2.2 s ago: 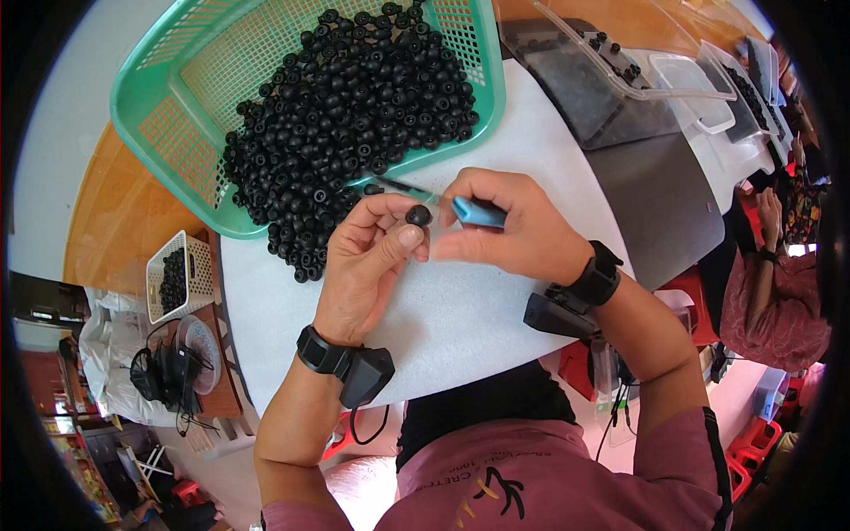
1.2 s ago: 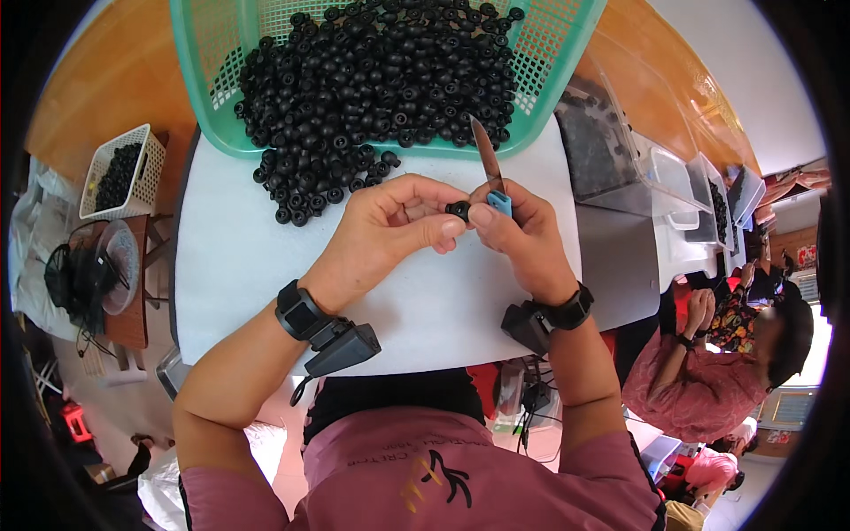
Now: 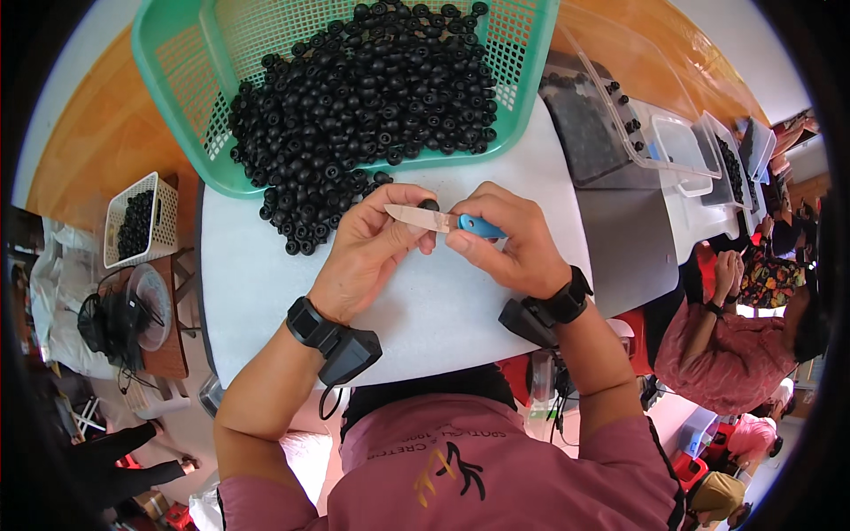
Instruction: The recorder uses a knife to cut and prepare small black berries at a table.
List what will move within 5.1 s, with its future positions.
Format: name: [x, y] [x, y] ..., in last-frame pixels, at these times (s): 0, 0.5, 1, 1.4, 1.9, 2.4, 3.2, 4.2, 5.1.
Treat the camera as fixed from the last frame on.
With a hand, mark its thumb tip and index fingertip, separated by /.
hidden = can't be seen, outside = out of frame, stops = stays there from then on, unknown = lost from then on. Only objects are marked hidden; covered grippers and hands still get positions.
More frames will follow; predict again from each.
blue-handled knife: [449, 222] [449, 222] [447, 223] [447, 222] [445, 226] [447, 226] [468, 197] [440, 223] [454, 200]
small black bead-like berry: [429, 207] [427, 208] [429, 208] [431, 209] [430, 211] [432, 213] [437, 229] [425, 208] [434, 218]
right hand: [452, 240]/[459, 223] [451, 240]/[460, 221] [450, 244]/[460, 223] [451, 242]/[460, 221] [450, 246]/[459, 225] [451, 245]/[458, 223] [458, 222]/[469, 208] [446, 246]/[455, 227] [447, 226]/[457, 219]

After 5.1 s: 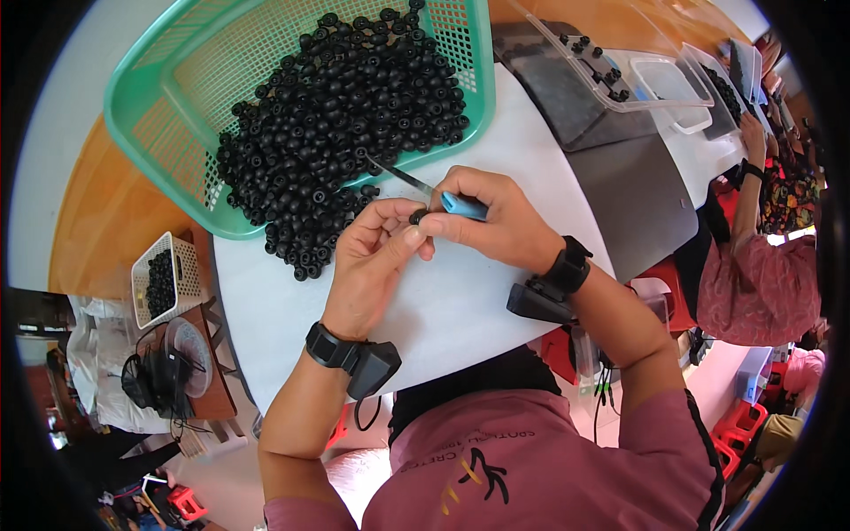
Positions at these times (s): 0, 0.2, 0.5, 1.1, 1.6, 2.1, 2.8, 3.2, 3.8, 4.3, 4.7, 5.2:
blue-handled knife: [436, 195] [435, 194] [424, 217] [437, 196] [424, 221] [424, 225] [451, 171] [435, 195] [429, 194] [480, 189] [480, 155] [468, 164]
small black bead-like berry: [420, 218] [417, 218] [408, 208] [420, 223] [406, 211] [404, 211] [410, 220] [416, 218] [415, 226] [545, 83] hidden hidden
left hand: [414, 231]/[420, 210] [411, 230]/[417, 210] [399, 221]/[405, 201] [416, 237]/[419, 213] [397, 225]/[404, 200] [394, 225]/[402, 199] [407, 232]/[413, 214] [414, 230]/[417, 208] [413, 239]/[414, 214] [555, 105]/[540, 74] [483, 178]/[479, 158] [301, 284]/[289, 280]
right hand: [434, 222]/[444, 213] [430, 224]/[439, 217] [429, 249]/[440, 219] [431, 230]/[435, 219] [434, 246]/[439, 222] [434, 247]/[439, 222] [450, 194]/[465, 178] [430, 221]/[436, 215] [425, 225]/[430, 225] [456, 160]/[452, 183] [467, 163]/[459, 180] [455, 178]/[452, 195]

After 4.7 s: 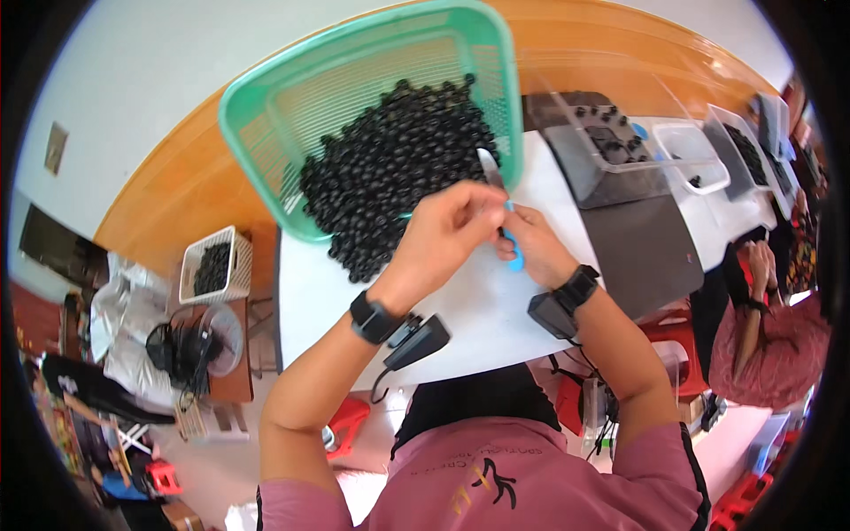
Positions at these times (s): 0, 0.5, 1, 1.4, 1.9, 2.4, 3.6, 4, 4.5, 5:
blue-handled knife: [506, 204] [495, 210] [493, 210] [480, 223] [482, 218] [484, 218] [482, 231] [484, 217] [470, 231] [458, 248]
small black bead-like berry: hidden [354, 278] [350, 283] [382, 287] [458, 242] [459, 246] [453, 243] [456, 246] [443, 238] [442, 237]
left hand: [499, 217]/[500, 204] [351, 288]/[341, 283] [351, 293]/[341, 281] [383, 299]/[376, 284] [458, 256]/[458, 237] [458, 259]/[462, 236] [453, 256]/[450, 236] [455, 259]/[455, 238] [435, 247]/[441, 231] [434, 250]/[438, 229]
right hand: [495, 209]/[488, 222] [484, 219]/[481, 234] [483, 220]/[480, 235] [469, 242]/[469, 251] [472, 238]/[466, 243] [469, 237]/[464, 247] [466, 248]/[469, 244] [467, 245]/[468, 242] [469, 248]/[470, 240] [464, 259]/[466, 244]

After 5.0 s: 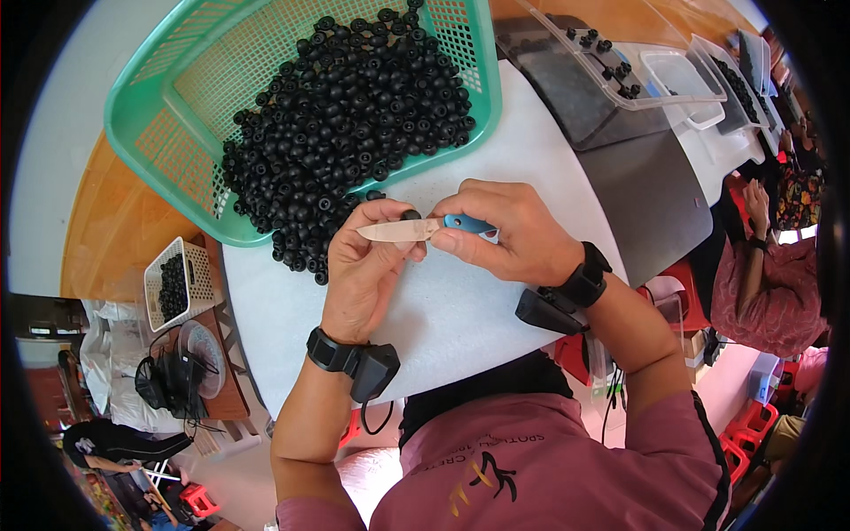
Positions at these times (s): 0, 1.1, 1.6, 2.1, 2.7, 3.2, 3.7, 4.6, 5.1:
blue-handled knife: [433, 227] [433, 226] [433, 228] [432, 231] [431, 233] [448, 203] [450, 194] [429, 236] [428, 233]
small black bead-like berry: [410, 216] [412, 218] [412, 220] [413, 221] [411, 223] [424, 228] [430, 230] [405, 224] [408, 225]
left hand: [402, 237]/[403, 206] [407, 236]/[405, 210] [406, 239]/[404, 213] [408, 241]/[406, 212] [406, 242]/[404, 215] [421, 242]/[419, 218] [415, 235]/[424, 220] [380, 221]/[406, 211] [382, 221]/[399, 210]

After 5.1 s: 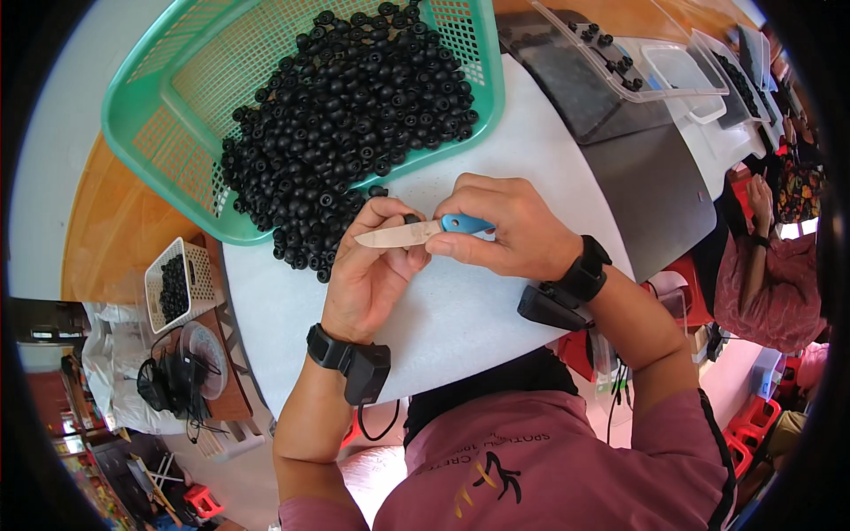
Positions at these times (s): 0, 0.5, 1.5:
blue-handled knife: [432, 228] [427, 227] [441, 192]
left hand: [385, 217]/[402, 205] [386, 224]/[399, 208] [408, 225]/[415, 215]
right hand: [443, 247]/[445, 222] [437, 244]/[445, 218] [437, 223]/[437, 223]

